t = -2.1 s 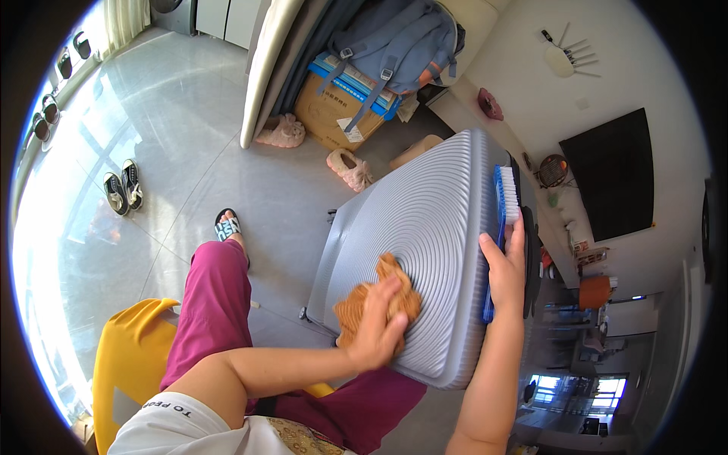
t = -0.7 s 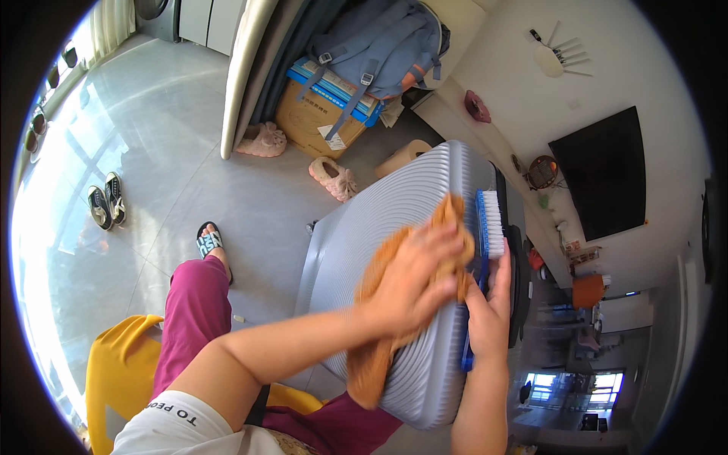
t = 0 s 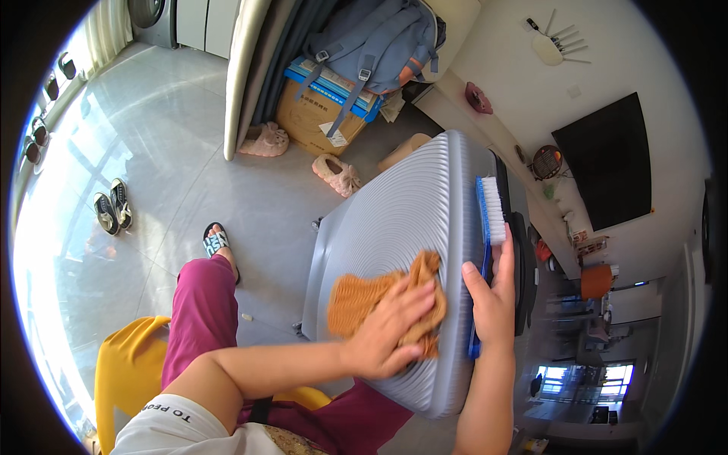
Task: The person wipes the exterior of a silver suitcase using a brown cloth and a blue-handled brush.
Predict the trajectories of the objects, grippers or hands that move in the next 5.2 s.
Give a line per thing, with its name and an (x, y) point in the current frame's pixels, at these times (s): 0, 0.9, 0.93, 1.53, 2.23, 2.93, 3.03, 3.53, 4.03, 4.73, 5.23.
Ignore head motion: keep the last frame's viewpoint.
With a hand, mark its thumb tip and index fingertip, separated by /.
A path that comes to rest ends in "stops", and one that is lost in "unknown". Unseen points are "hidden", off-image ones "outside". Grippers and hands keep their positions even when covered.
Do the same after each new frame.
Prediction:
silver hard-shell suitcase: (421, 271) (425, 257) (426, 260) (423, 263) (429, 263) (426, 265) (429, 265) (453, 278) stops
brown cloth: (389, 305) (407, 292) (405, 307) (387, 270) (366, 307) (371, 314) (384, 312) (425, 338) (441, 332) (436, 330) (401, 232)
blue-handled brush: (487, 253) (484, 240) (485, 242) (481, 250) (492, 253) (502, 257) (535, 262) (545, 337) (534, 338) (505, 280) (451, 311)
left hand: (422, 347)/(433, 298) (433, 306)/(436, 262) (430, 329)/(436, 285) (412, 294)/(420, 247) (383, 315)/(390, 274) (387, 325)/(398, 309) (382, 311)/(389, 299) (441, 369)/(459, 361) (491, 336)/(504, 325) (444, 338)/(454, 313) (411, 235)/(410, 232)
right hand: (468, 264)/(500, 226) (468, 242)/(500, 213) (467, 245)/(500, 215) (466, 258)/(497, 226) (483, 256)/(507, 226) (504, 257)/(506, 229) (538, 259)/(532, 235) (552, 338)/(541, 323) (538, 344)/(531, 325) (502, 289)/(484, 283) (447, 325)/(447, 328)

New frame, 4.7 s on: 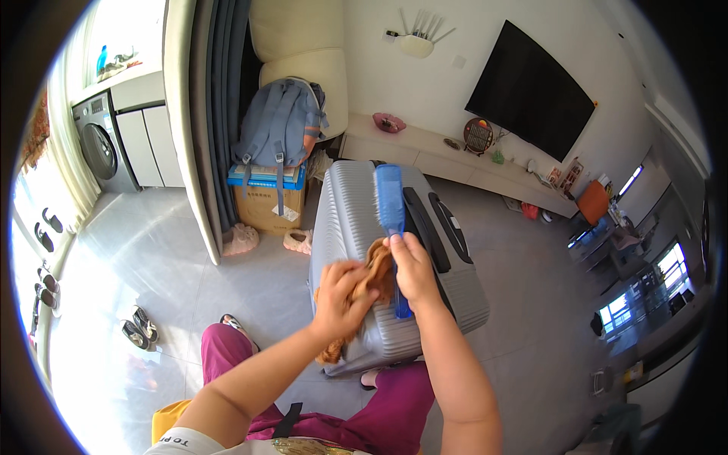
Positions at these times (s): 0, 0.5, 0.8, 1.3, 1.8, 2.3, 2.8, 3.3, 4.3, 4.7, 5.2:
silver hard-shell suitcase: (392, 262) (388, 258) (373, 261) (369, 263) (368, 261) (369, 262) (342, 264) (357, 259) (357, 254) stops
brown cloth: (358, 290) (320, 243) (322, 309) (326, 302) (317, 293) (335, 290) (300, 310) (326, 311) (316, 288) (327, 273) (309, 283)
blue-handled brush: (394, 231) (358, 271) (360, 273) (377, 268) (381, 255) (381, 252) (343, 275) (416, 241) (396, 251) stops
left hand: (371, 295)/(364, 272) (326, 241)/(328, 241) (326, 305)/(325, 302) (325, 279)/(321, 282) (334, 275)/(334, 282) (348, 260)/(347, 262) (313, 294)/(312, 300) (344, 307)/(339, 296) (349, 278)/(343, 265) (329, 265)/(327, 257) (320, 275)/(316, 273)
right hand: (391, 237)/(382, 243) (355, 280)/(368, 287) (356, 282)/(368, 286) (376, 274)/(373, 269) (377, 261)/(381, 249) (377, 256)/(381, 246) (345, 285)/(345, 291) (418, 249)/(409, 254) (396, 254)/(387, 247) (392, 256)/(385, 247) (390, 254)/(384, 243)

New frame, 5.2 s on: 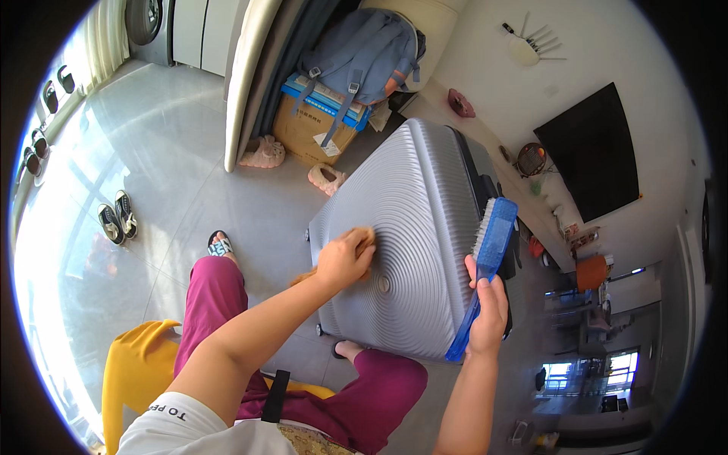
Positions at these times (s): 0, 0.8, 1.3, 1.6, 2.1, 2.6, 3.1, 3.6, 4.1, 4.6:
silver hard-shell suitcase: (414, 239) (417, 235) (434, 242) (448, 245) (448, 247) (442, 245) (443, 246) (436, 244) (431, 247) (427, 243)
brown cloth: (355, 253) (347, 250) (393, 264) (348, 236) (375, 244) (382, 236) (348, 229) (362, 248) (392, 279) (346, 270)
left hand: (372, 250)/(366, 243) (407, 254)/(405, 246) (402, 244)/(403, 238) (401, 239)/(406, 237) (402, 239)/(407, 234) (401, 245)/(409, 240) (389, 244)/(408, 242) (396, 263)/(412, 258) (401, 251)/(404, 245) (384, 245)/(387, 241)
right hand: (485, 280)/(475, 259) (485, 280)/(473, 263) (483, 279)/(466, 265) (478, 278)/(462, 263) (474, 281)/(459, 263) (471, 282)/(454, 271) (471, 284)/(455, 272) (473, 287)/(460, 272) stops

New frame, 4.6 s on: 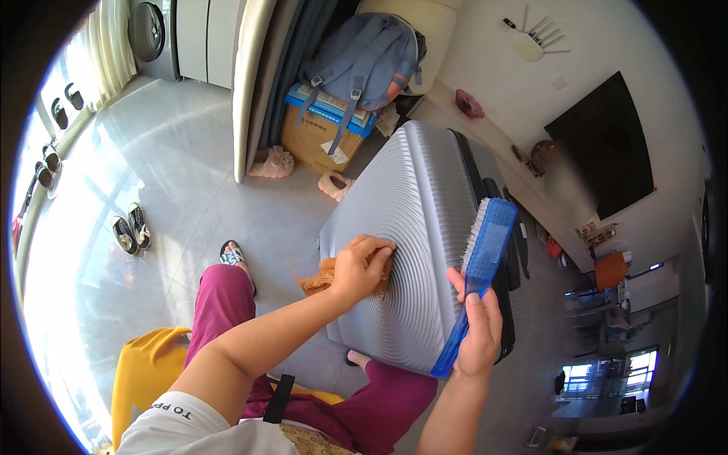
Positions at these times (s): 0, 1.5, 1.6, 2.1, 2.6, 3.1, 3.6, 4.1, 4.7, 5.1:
silver hard-shell suitcase: (423, 248) (422, 249) (424, 249) (425, 250) (422, 250) (424, 248) (425, 251) (422, 251) (439, 251) (439, 251)
brown cloth: (347, 276) (348, 250) (354, 262) (336, 253) (361, 278) (359, 282) (347, 268) (342, 309) (364, 329) (391, 356)
blue-handled brush: (477, 282) (473, 281) (475, 281) (476, 281) (473, 282) (476, 279) (478, 282) (475, 284) (394, 332) (468, 333)
left hand: (385, 251)/(388, 246) (402, 237)/(396, 238) (408, 245)/(403, 244) (410, 248)/(410, 244) (389, 238)/(387, 236) (399, 246)/(397, 242) (410, 288)/(408, 285) (330, 244)/(351, 251) (371, 279)/(386, 284) (314, 292)/(309, 283)
right hand: (475, 294)/(461, 276) (470, 293)/(455, 276) (470, 294)/(456, 274) (469, 295)/(456, 276) (470, 295)/(456, 279) (471, 295)/(458, 276) (472, 297)/(462, 274) (473, 298)/(462, 275) (344, 345)/(364, 328) (435, 334)/(421, 320)

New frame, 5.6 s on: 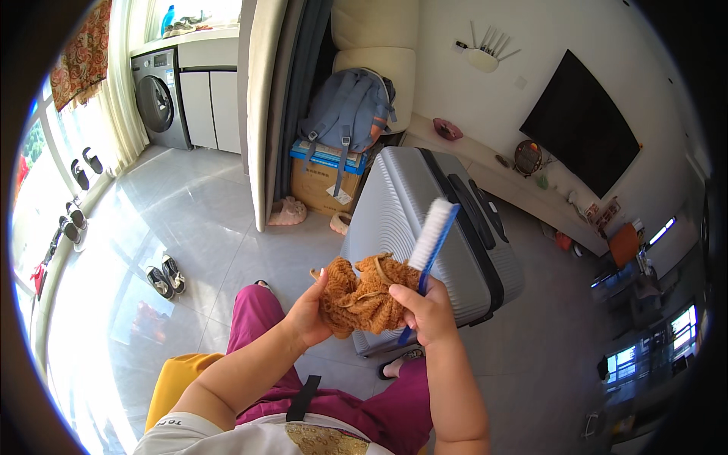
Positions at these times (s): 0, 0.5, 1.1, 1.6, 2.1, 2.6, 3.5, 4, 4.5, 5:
silver hard-shell suitcase: (430, 245) (430, 245) (430, 245) (430, 245) (414, 241) (414, 243) (416, 239) stops
brown cloth: (366, 296) (338, 288) (341, 299) (347, 305) (384, 253) (387, 242) (378, 231) (382, 273) (383, 240) (375, 241)
blue-handled brush: (425, 264) (397, 280) (413, 258) (377, 267) (437, 211) (422, 220) (414, 215) (419, 213) (420, 213) (413, 214)
left hand: (319, 267)/(355, 273) (343, 285)/(353, 273) (324, 281)/(341, 265) (352, 289)/(353, 269) (390, 239)/(385, 231) (391, 235)/(386, 227) (386, 216)/(384, 217) (394, 249)/(392, 251) (397, 231)/(385, 221) (393, 236)/(391, 229)
right hand: (396, 287)/(392, 277) (369, 303)/(381, 287) (372, 273)/(374, 268) (367, 281)/(373, 276) (443, 224)/(451, 212) (433, 234)/(436, 214) (428, 227)/(433, 209) (430, 227)/(437, 210) (432, 227)/(434, 209) (428, 228)/(429, 211)

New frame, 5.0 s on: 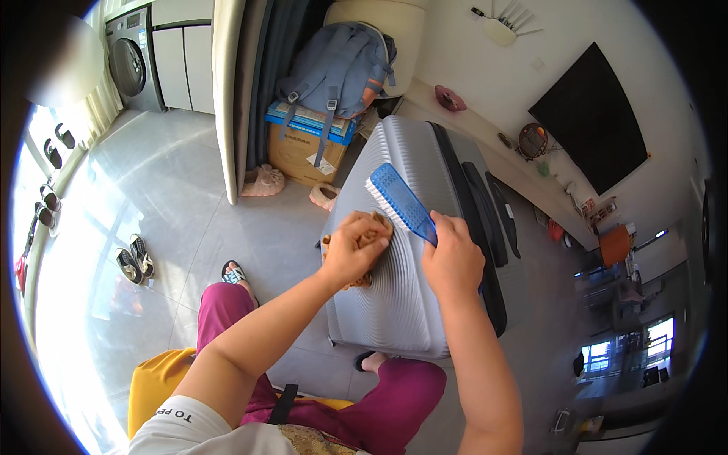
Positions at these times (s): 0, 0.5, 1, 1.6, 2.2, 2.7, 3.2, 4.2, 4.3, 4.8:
silver hard-shell suitcase: (416, 237) (415, 266) (417, 266) (431, 265) (428, 262) (426, 257) (428, 259) (416, 248) stops
brown cloth: (362, 248) (347, 287) (353, 287) (359, 283) (361, 293) (356, 275) (361, 260) (358, 253) (370, 255) (373, 279)
blue-handled brush: (414, 217) (419, 253) (429, 248) (422, 250) (417, 245) (418, 241) (415, 239) (416, 230) (417, 231) (424, 240)
left hand: (385, 243)/(383, 233) (367, 300)/(382, 302) (370, 292)/(367, 295) (367, 267)/(349, 266) (385, 277)/(363, 275) (368, 248)/(353, 242) (372, 254)/(353, 239) (367, 231)/(352, 221) (385, 250)/(365, 236) (389, 282)/(381, 265)
right hand: (433, 239)/(435, 216) (436, 269)/(436, 244) (444, 273)/(450, 250) (441, 274)/(450, 247) (437, 273)/(448, 247) (435, 267)/(446, 240) (435, 268)/(446, 243) (432, 258)/(443, 232) (433, 258)/(444, 232) (442, 264)/(450, 237)

